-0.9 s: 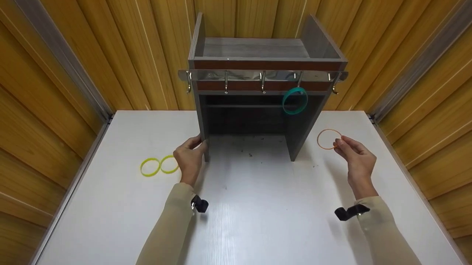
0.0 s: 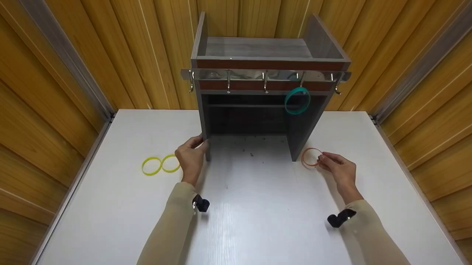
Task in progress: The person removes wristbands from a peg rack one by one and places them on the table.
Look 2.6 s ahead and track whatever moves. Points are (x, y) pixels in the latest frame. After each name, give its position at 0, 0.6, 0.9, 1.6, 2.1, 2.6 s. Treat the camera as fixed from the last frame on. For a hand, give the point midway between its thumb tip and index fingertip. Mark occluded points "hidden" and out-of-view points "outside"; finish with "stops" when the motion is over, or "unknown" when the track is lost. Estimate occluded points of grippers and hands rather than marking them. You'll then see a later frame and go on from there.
right hand: (326, 158) (322, 163) (324, 164) (332, 148) (335, 135) (329, 128)

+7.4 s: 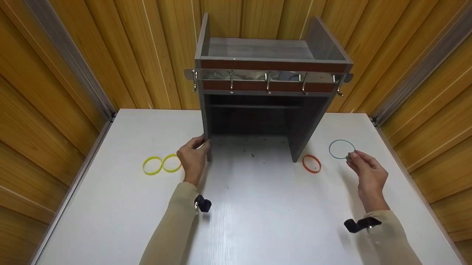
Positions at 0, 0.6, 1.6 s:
teal wristband: (342, 149) (335, 160) (331, 165)
right hand: (356, 155) (349, 165) (344, 172)

